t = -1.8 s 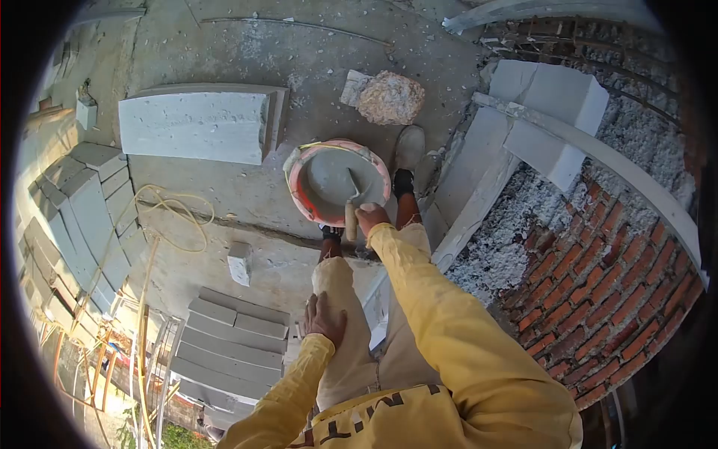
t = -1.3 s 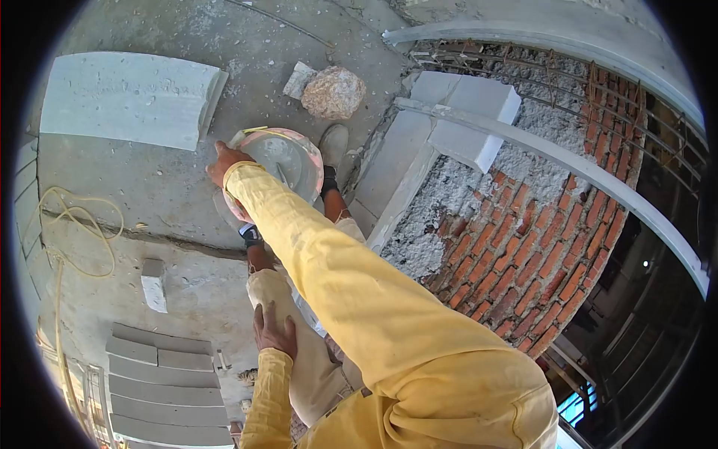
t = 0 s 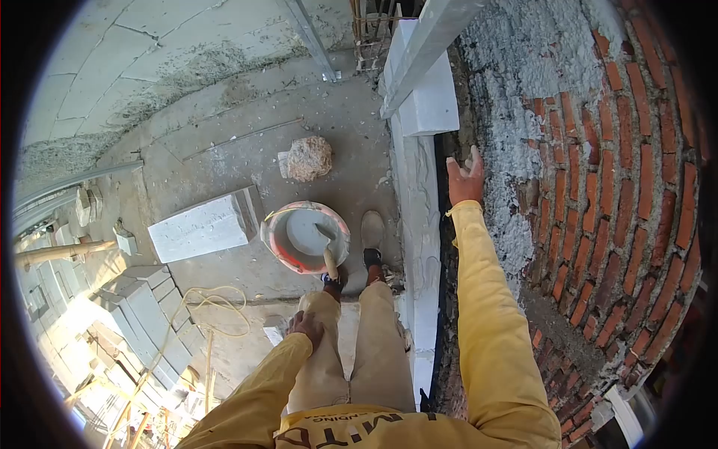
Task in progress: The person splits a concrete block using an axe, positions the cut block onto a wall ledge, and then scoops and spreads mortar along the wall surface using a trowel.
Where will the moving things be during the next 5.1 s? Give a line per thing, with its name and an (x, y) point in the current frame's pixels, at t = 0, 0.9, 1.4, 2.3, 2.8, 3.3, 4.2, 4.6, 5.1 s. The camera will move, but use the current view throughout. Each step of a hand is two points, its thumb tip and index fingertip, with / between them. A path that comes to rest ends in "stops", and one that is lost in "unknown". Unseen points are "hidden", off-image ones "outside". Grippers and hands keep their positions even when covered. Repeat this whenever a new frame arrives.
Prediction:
cut white concrete block: (426, 84) (427, 79) (426, 77) (428, 78) (428, 78) (425, 76) (417, 70) (419, 70) (422, 84)
left hand: (321, 326)/(312, 313) (332, 326)/(322, 315) (335, 327)/(323, 316) (334, 329)/(323, 317) (335, 330)/(323, 317) (345, 296)/(330, 282) (420, 106)/(411, 111) (421, 106)/(415, 112) (419, 107)/(409, 113)
right hand: (451, 161)/(474, 147) (423, 125)/(441, 99) (422, 125)/(441, 100) (421, 125)/(441, 100) (420, 125)/(440, 99) (422, 125)/(442, 100) (424, 122)/(442, 99) (423, 122)/(441, 98) (435, 173)/(460, 156)

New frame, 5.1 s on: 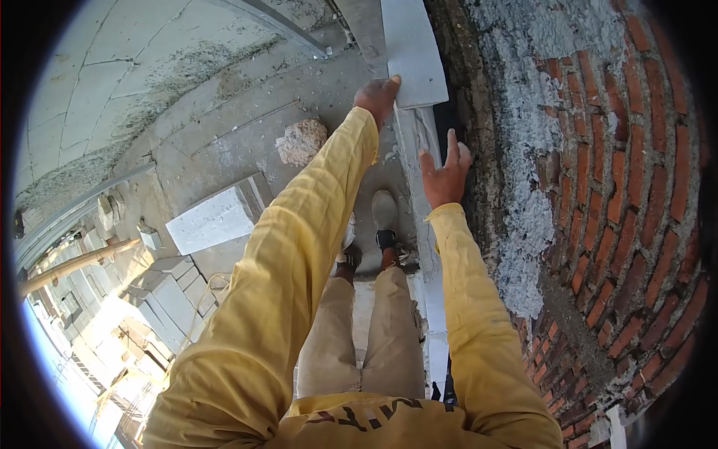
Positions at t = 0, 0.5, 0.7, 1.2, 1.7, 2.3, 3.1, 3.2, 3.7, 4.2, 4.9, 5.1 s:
cut white concrete block: (413, 51) (415, 53) (414, 53) (406, 47) (400, 46) (415, 37) (398, 35) (398, 35) (398, 36) (400, 36) stops
left hand: (399, 80)/(393, 86) (398, 80)/(391, 89) (398, 82)/(391, 89) (399, 82)/(393, 91) (399, 84)/(390, 97) (451, 117)/(470, 72) (445, 105)/(447, 77) (445, 105)/(446, 77) (444, 104)/(447, 77) (443, 105)/(448, 76) (447, 104)/(448, 75) (445, 105)/(454, 73)
right hand: (425, 154)/(454, 132) (415, 263)/(427, 255) (425, 254)/(436, 247) (414, 261)/(424, 256) (409, 265)/(419, 260) (420, 249)/(423, 244) (430, 108)/(441, 79) (432, 108)/(441, 79) (434, 107)/(440, 79) (433, 108)/(440, 79) (452, 184)/(466, 170) (444, 245)/(456, 233)

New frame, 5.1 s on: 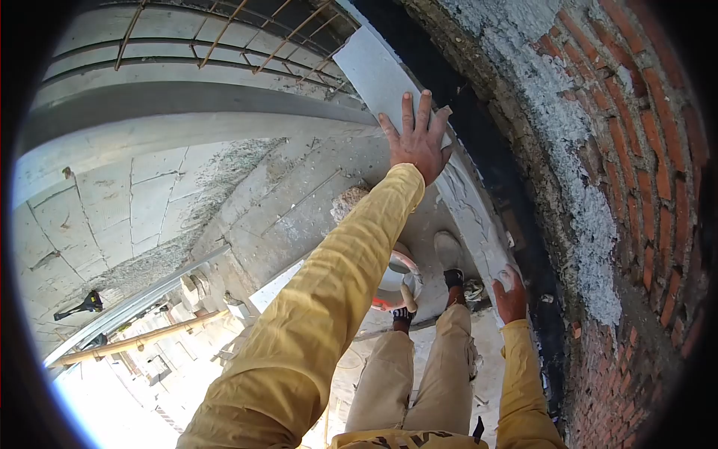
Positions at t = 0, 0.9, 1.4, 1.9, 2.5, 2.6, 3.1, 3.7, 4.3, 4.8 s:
cut white concrete block: (390, 88) (407, 95) stops
left hand: (448, 147)/(443, 111) (318, 387)/(312, 378) (321, 391)/(325, 379) (316, 381)/(317, 376) (321, 374)/(323, 362) (314, 367)/(318, 355) (278, 336)/(273, 325) (313, 367)/(314, 355) (279, 337)/(274, 322) (301, 355)/(302, 343)
right hand: (496, 282)/(508, 266) (429, 368)/(445, 358) (426, 388)/(438, 380) (455, 399)/(461, 396) (454, 411)/(460, 404) (443, 412)/(447, 407) (371, 392)/(383, 387) (368, 419)/(375, 415) (349, 418)/(354, 415) (347, 421)/(350, 418)

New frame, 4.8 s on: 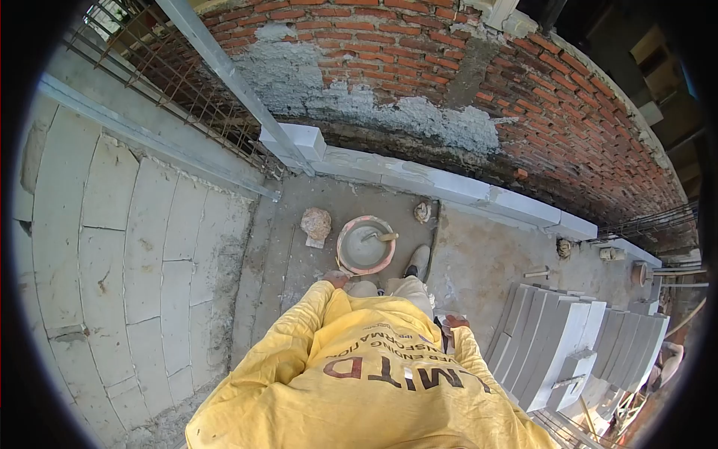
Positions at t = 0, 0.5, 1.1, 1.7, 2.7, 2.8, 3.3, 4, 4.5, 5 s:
left hand: (350, 276)/(346, 279) (343, 288)/(332, 286) (345, 288)/(336, 288) (343, 289)/(338, 288) (345, 270)/(337, 263) (348, 267)/(343, 260) (349, 274)/(345, 272) (342, 281)/(344, 272) (333, 280)/(333, 268) (339, 273)/(336, 273)
right hand: (446, 314)/(446, 315) (446, 314)/(446, 314) (447, 316)/(447, 316) (445, 317)/(444, 316) (430, 325)/(429, 335) (431, 328)/(427, 338) (431, 315)/(433, 320) (419, 326)/(422, 326) (426, 331)/(430, 336) (433, 321)/(437, 330)

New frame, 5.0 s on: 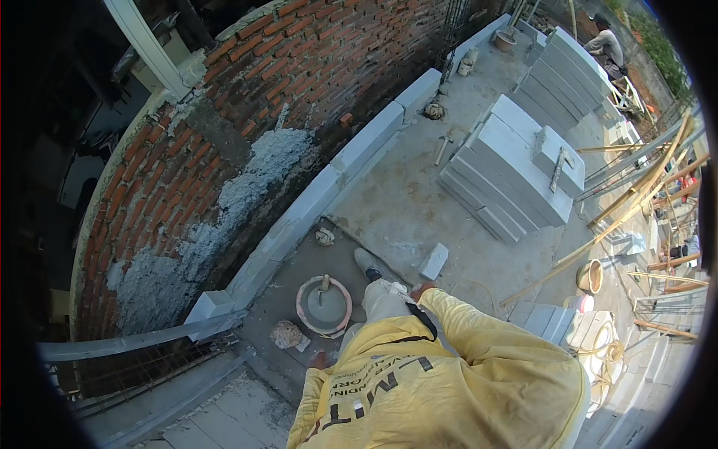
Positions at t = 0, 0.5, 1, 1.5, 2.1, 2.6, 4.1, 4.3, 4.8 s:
left hand: (323, 350)/(324, 350) (319, 336)/(322, 340) (345, 420)/(352, 348) (422, 441)/(450, 365) (327, 369)/(322, 378) (333, 349)/(332, 351) (333, 357)/(333, 360) (342, 354)/(342, 359) (356, 313)/(341, 325)
right hand: (406, 296)/(421, 293) (409, 297)/(421, 295) (417, 291)/(429, 281) (426, 298)/(433, 297) (415, 288)/(418, 285) (408, 282)/(414, 279) (413, 274)/(415, 272) (403, 262)/(407, 257) (338, 255)/(338, 245)

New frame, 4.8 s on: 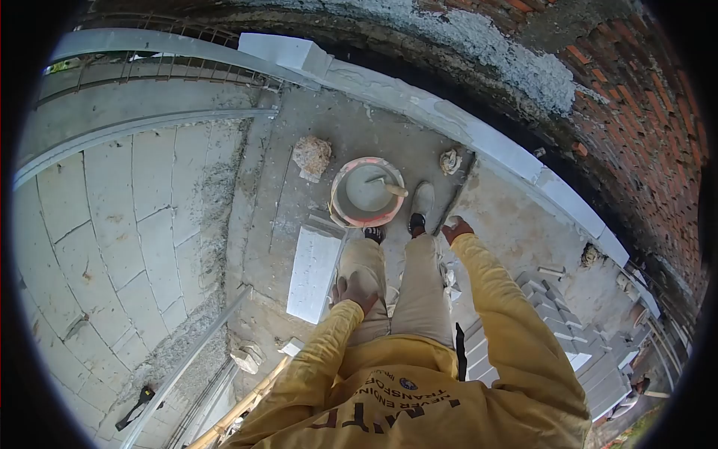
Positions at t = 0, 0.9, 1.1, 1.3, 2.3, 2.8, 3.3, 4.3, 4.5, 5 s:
trowel with wooden handle: (386, 185) (369, 185) (373, 196) (375, 207) (460, 192) (525, 179) (541, 177) (521, 178) (501, 180) (487, 180)
left hand: (376, 298)/(354, 273) (366, 282)/(350, 266) (366, 280)/(349, 265) (368, 280)/(351, 265) (379, 282)/(360, 262) (381, 280)/(364, 259) (384, 280)/(366, 258) (374, 278)/(362, 256) stops
right hand: (441, 228)/(452, 218) (363, 207)/(372, 201) (367, 215)/(381, 211) (366, 226)/(372, 229) (445, 225)/(447, 220) (506, 200)/(517, 205) (525, 194)/(535, 199) (516, 185)/(506, 184) (493, 191)/(484, 191) (466, 191)/(471, 192)

